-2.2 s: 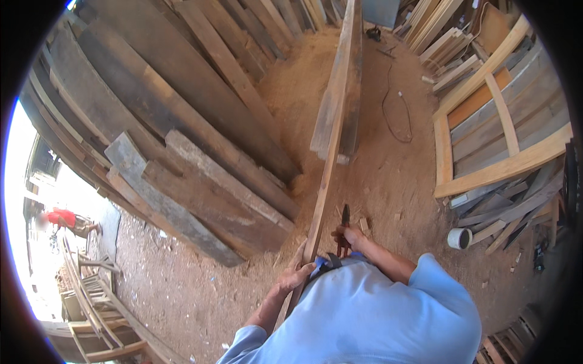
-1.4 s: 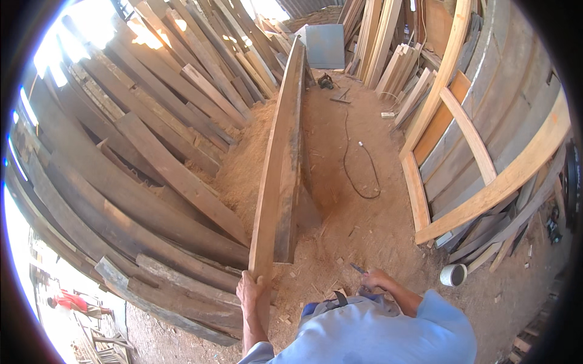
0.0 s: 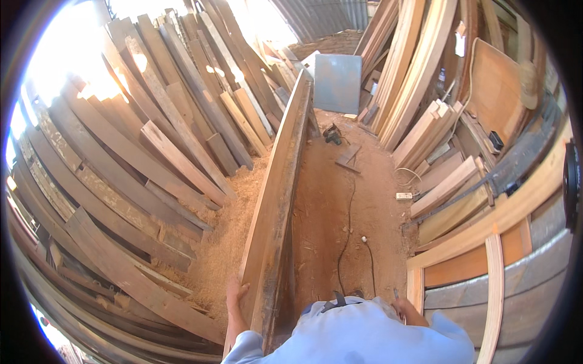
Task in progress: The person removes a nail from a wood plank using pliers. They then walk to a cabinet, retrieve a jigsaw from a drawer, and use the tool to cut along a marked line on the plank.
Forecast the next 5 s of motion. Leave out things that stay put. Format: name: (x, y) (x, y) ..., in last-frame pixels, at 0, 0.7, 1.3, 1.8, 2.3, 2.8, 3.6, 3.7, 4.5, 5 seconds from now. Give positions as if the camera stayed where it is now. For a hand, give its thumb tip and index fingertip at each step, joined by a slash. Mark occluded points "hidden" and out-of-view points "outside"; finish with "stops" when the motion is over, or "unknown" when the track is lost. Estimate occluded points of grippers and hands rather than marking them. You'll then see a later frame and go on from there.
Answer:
long wooden plank: (269, 205) (287, 195) (298, 203) (303, 193) (301, 193) (304, 196) (300, 210) (296, 216) (287, 261) (278, 266)
red-handled pliers: (397, 298) (302, 181) (309, 189) (314, 158) (303, 147) (289, 152) (294, 142) (294, 142) hidden hidden
left hand: (251, 282)/(243, 275) (267, 249)/(269, 259) (272, 231)/(271, 243) (278, 196)/(279, 209) (279, 193)/(281, 205) (276, 205)/(275, 213) (280, 196)/(267, 204) (287, 197)/(274, 206) (282, 275)/(289, 278) (277, 260)/(284, 266)
right hand: (393, 302)/(394, 306) (294, 183)/(298, 188) (303, 191)/(303, 195) (310, 165)/(312, 166) (305, 156)/(309, 154) (299, 153)/(299, 151) (292, 170)/(281, 169) (291, 172)/(280, 171) (282, 192)/(279, 191) (279, 186)/(280, 186)

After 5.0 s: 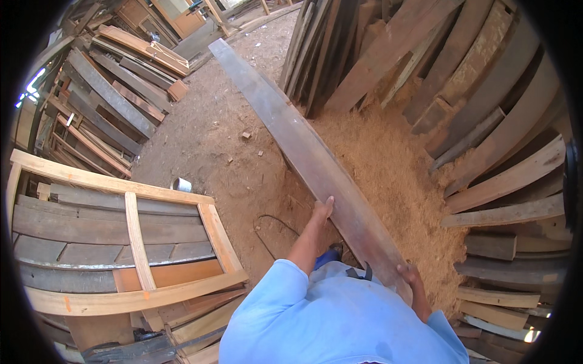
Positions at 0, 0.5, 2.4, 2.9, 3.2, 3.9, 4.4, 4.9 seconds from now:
long wooden plank: (339, 196) (341, 203) (260, 80) (260, 80) (260, 80) hidden hidden hidden
left hand: (330, 196)/(323, 198) (334, 203)/(330, 204) (203, 207)/(205, 209) (178, 152)/(179, 154) (163, 97)/(164, 98) (178, 99)/(179, 101) (173, 51)/(175, 52) (178, 66)/(178, 68)
right hand: (398, 266)/(400, 267) (395, 264)/(406, 254) (207, 132)/(213, 134) (226, 118)/(228, 118) (234, 118)/(236, 120) (199, 56)/(201, 57) (216, 59)/(216, 61) (206, 33)/(207, 34)

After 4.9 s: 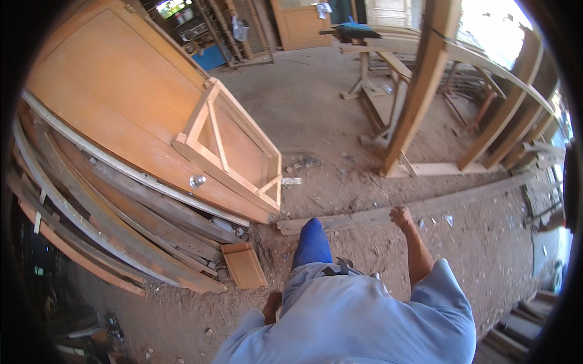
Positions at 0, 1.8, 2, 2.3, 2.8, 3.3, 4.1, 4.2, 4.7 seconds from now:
left hand: (283, 297)/(281, 299) (259, 119)/(260, 124) (233, 96)/(236, 100) (226, 89)/(227, 92) (222, 93)/(223, 96) (187, 84)/(188, 85) (172, 88)/(172, 90) (170, 84)/(170, 85) (165, 77)/(166, 78)
right hand: (385, 218)/(385, 216) (281, 76)/(280, 77) (301, 94)/(303, 95) (289, 80)/(289, 80) (225, 65)/(225, 66) (234, 66)/(234, 66) (184, 76)/(186, 77) (189, 70)/(191, 71) (188, 70)/(190, 70)

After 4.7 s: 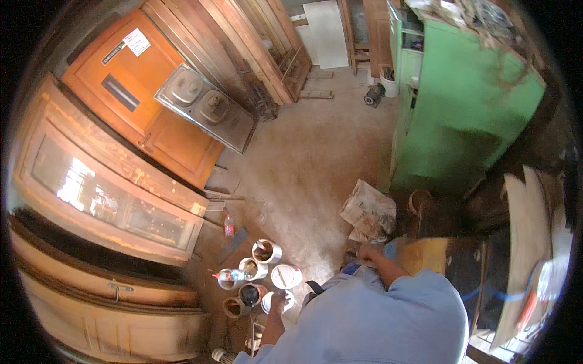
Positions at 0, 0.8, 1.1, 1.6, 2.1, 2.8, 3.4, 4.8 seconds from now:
green cabinet drawer: (385, 166) (385, 166) (385, 166) (385, 166) (398, 165) (366, 145) stops
red corded power tool: hidden hidden hidden hidden hidden (409, 155) (413, 185) (317, 145)
left hand: (294, 286)/(297, 286) (279, 150)/(279, 153) (302, 153)/(299, 153) (314, 147)/(313, 142) (314, 138)/(315, 134) (315, 141)/(314, 137) (317, 139)/(317, 134) (323, 117)/(325, 119)
right hand: (370, 255)/(374, 252) (370, 196)/(371, 198) (381, 167)/(380, 169) (409, 166)/(407, 166) (403, 173)/(406, 174) (385, 158)/(384, 161) (421, 186)/(425, 191) (346, 145)/(346, 147)

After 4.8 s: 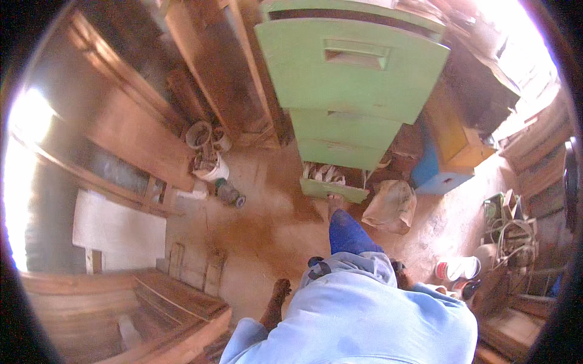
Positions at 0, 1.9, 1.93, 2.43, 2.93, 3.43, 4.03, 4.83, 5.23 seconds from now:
red corded power tool: (398, 271) (478, 248) (480, 245) (518, 210) (526, 173) (523, 125) (509, 104) (505, 90) (506, 81)
small teal T-wrench: hidden (480, 236) (483, 235) (523, 211) (510, 157) hidden hidden hidden hidden
left hand: (288, 283)/(287, 280) (468, 245)/(465, 238) (471, 244)/(468, 238) (518, 213)/(518, 212) (509, 160)/(507, 162) (500, 128)/(496, 128) (503, 103)/(500, 105) (503, 90)/(501, 92) (506, 81)/(505, 82)
right hand: (376, 240)/(376, 241) (477, 254)/(478, 249) (479, 252)/(481, 247) (512, 211)/(512, 210) (522, 177)/(520, 179) (523, 127)/(521, 130) (511, 98)/(509, 98) (503, 90)/(503, 91) (505, 82)/(503, 82)

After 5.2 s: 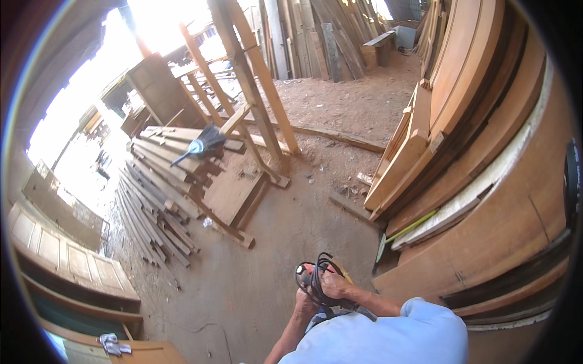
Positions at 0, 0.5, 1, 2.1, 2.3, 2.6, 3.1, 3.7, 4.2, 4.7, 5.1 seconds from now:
red corded power tool: (317, 282) (301, 185) (314, 134) (343, 83) (349, 75) (359, 66) (372, 58) (384, 50) (389, 44) (391, 42) (394, 37)
left hand: (315, 282)/(315, 275) (308, 181)/(307, 181) (299, 134)/(302, 135) (335, 80)/(336, 80) (341, 76)/(342, 76) (349, 70)/(350, 70) (369, 61)/(369, 61) (381, 51)/(380, 51) (386, 49)/(386, 49) (386, 42)/(388, 44) (390, 40)/(390, 41)
right hand: (316, 282)/(309, 276) (300, 185)/(305, 188) (340, 133)/(340, 134) (394, 90)/(393, 93) (391, 79)/(391, 81) (404, 63)/(405, 64) (421, 57)/(420, 59) (416, 47)/(416, 48) (418, 39)/(419, 39) (419, 42)/(416, 41) (399, 32)/(399, 33)

